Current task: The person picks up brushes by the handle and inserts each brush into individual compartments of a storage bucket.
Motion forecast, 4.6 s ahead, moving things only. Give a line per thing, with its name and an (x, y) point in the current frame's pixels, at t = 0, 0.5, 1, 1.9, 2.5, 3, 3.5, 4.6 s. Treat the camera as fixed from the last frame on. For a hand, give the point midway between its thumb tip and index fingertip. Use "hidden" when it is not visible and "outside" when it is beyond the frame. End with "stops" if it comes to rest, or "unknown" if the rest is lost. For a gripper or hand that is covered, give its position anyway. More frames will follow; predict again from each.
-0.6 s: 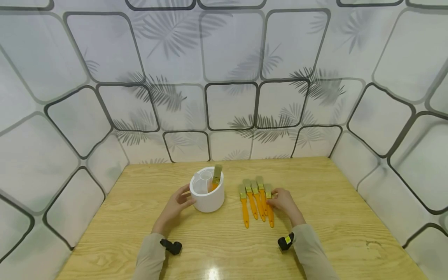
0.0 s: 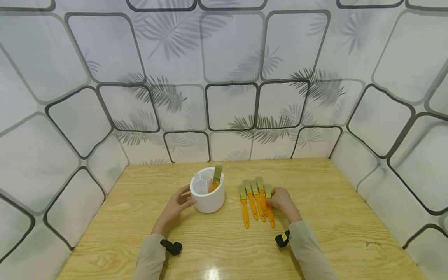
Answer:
orange-handled paintbrush: (270, 205) (271, 205) (273, 205) (275, 201) (275, 196) (274, 193) (273, 190) (272, 187)
right hand: (269, 198) (269, 199) (270, 198) (273, 194) (274, 188) (274, 186) (274, 183) (273, 181)

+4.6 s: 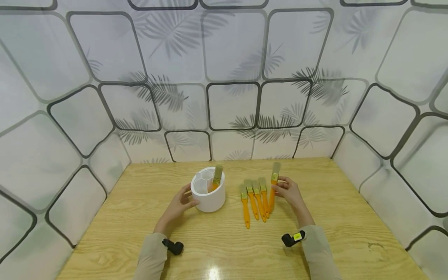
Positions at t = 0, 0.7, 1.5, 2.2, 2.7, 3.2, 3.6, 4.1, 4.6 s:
orange-handled paintbrush: (274, 187) (272, 187) (270, 186) (270, 185) (268, 184) (262, 181) (255, 180) (246, 181) (242, 180)
right hand: (274, 181) (272, 181) (270, 180) (270, 180) (268, 179) (263, 177) (256, 176) (247, 178) (243, 177)

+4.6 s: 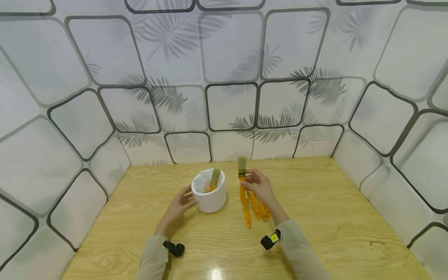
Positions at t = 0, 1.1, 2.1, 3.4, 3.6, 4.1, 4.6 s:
orange-handled paintbrush: (242, 180) (233, 175) (229, 169) (225, 160) (224, 160) (222, 163) (221, 165)
right hand: (243, 177) (234, 173) (230, 168) (227, 160) (226, 160) (224, 162) (223, 164)

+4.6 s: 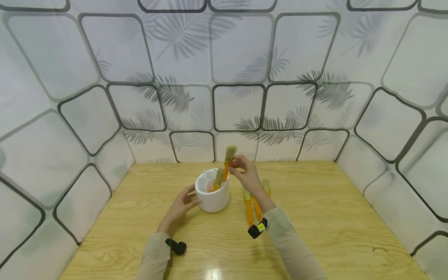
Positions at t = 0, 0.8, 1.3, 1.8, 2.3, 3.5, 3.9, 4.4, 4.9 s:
orange-handled paintbrush: (227, 165) (227, 176) (223, 181) stops
right hand: (229, 164) (228, 168) (231, 169) (236, 171) (243, 174) (256, 177) (259, 178) (262, 179) (266, 181)

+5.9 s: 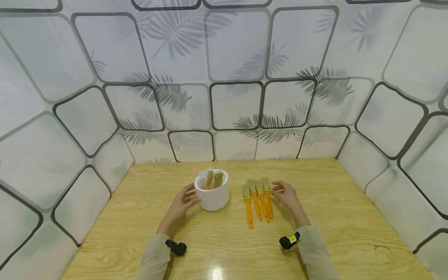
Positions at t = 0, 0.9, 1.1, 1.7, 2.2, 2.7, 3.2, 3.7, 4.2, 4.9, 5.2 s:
right hand: (271, 186) (268, 191) (268, 193) (268, 195) (267, 195) (269, 196) (268, 196) (269, 195) (268, 193) (265, 190) (264, 189)

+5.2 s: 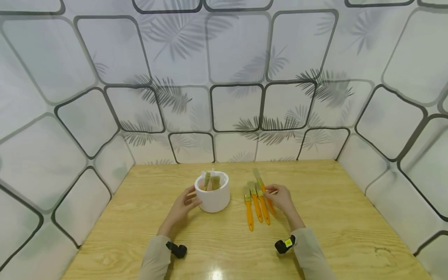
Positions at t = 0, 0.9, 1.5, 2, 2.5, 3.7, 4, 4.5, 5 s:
orange-handled paintbrush: (265, 192) (259, 189) (259, 186) (259, 187) (256, 185) (247, 179) (244, 177) (241, 175) (238, 170)
right hand: (264, 190) (258, 189) (259, 187) (258, 187) (255, 186) (247, 181) (245, 180) (241, 177) (238, 173)

